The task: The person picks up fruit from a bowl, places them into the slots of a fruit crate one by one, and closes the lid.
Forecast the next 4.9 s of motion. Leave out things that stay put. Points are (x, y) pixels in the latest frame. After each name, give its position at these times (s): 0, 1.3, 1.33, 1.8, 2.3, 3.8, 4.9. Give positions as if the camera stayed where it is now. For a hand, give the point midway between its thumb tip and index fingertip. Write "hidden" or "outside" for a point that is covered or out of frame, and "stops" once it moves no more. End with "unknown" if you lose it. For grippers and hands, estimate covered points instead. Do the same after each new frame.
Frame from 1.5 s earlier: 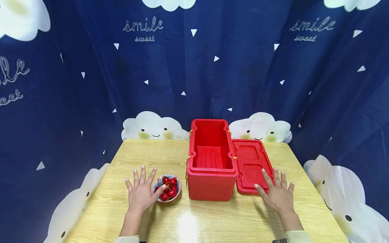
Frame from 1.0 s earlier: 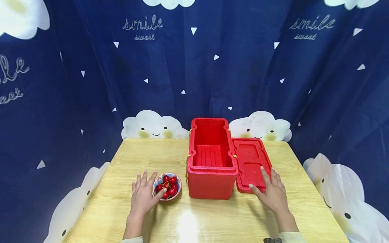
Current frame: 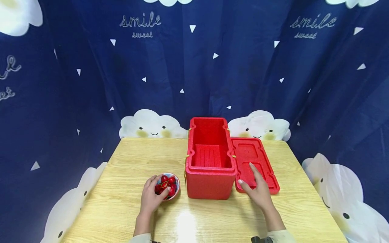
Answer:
red cherry with stem: hidden hidden hidden hidden (171, 179) (171, 166) (175, 148)
left hand: (167, 182) (172, 179) (172, 179) (173, 179) (173, 179) (173, 166) (178, 148)
right hand: (246, 172) (229, 160) (229, 160) (228, 161) stops

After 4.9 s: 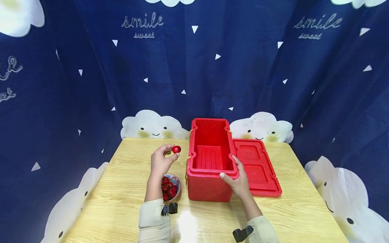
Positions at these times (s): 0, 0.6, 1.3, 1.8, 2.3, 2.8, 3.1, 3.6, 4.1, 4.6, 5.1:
red cherry with stem: (176, 149) (185, 145) (195, 141) (201, 139) (208, 137) (213, 140) (214, 142) (208, 168) stops
left hand: (179, 150) (186, 146) (197, 141) (203, 139) (210, 136) (215, 140) (215, 141) (214, 140) (206, 142) (195, 152) (184, 161)

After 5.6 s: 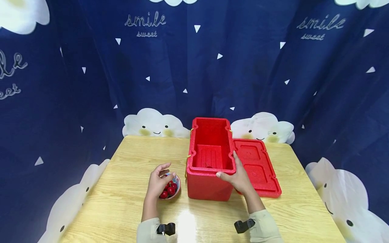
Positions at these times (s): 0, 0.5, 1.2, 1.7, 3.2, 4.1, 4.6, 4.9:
red cherry with stem: hidden hidden hidden hidden (166, 186) (168, 184) (170, 176) (171, 172)
left hand: (175, 169) (171, 176) (165, 181) (165, 183) (170, 185) (172, 184) (172, 177) (172, 173)

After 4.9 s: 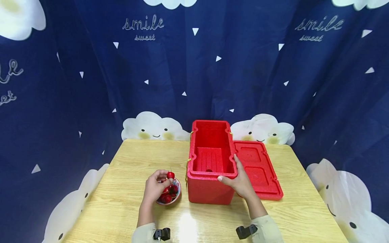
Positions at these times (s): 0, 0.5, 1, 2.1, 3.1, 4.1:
red cherry with stem: (171, 175) (174, 167) (178, 159) (189, 143) (202, 144) (213, 146)
left hand: (172, 176) (176, 167) (180, 159) (190, 143) (204, 144) (215, 146)

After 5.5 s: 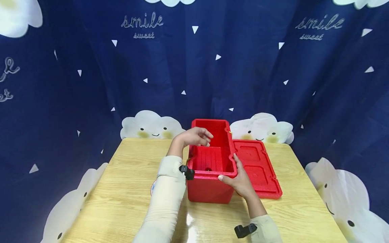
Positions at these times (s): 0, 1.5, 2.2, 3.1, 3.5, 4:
left hand: (212, 142) (189, 163) (176, 180) (167, 184) stops

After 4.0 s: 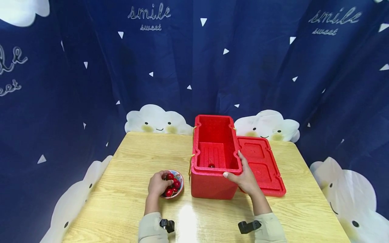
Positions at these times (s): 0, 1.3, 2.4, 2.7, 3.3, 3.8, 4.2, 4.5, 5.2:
red cherry with stem: (170, 177) (171, 174) (177, 164) (180, 161) (184, 155) (189, 147) (195, 143) (201, 141) (212, 136)
left hand: (172, 177) (173, 175) (179, 165) (181, 162) (186, 156) (191, 148) (197, 143) (202, 142) (214, 136)

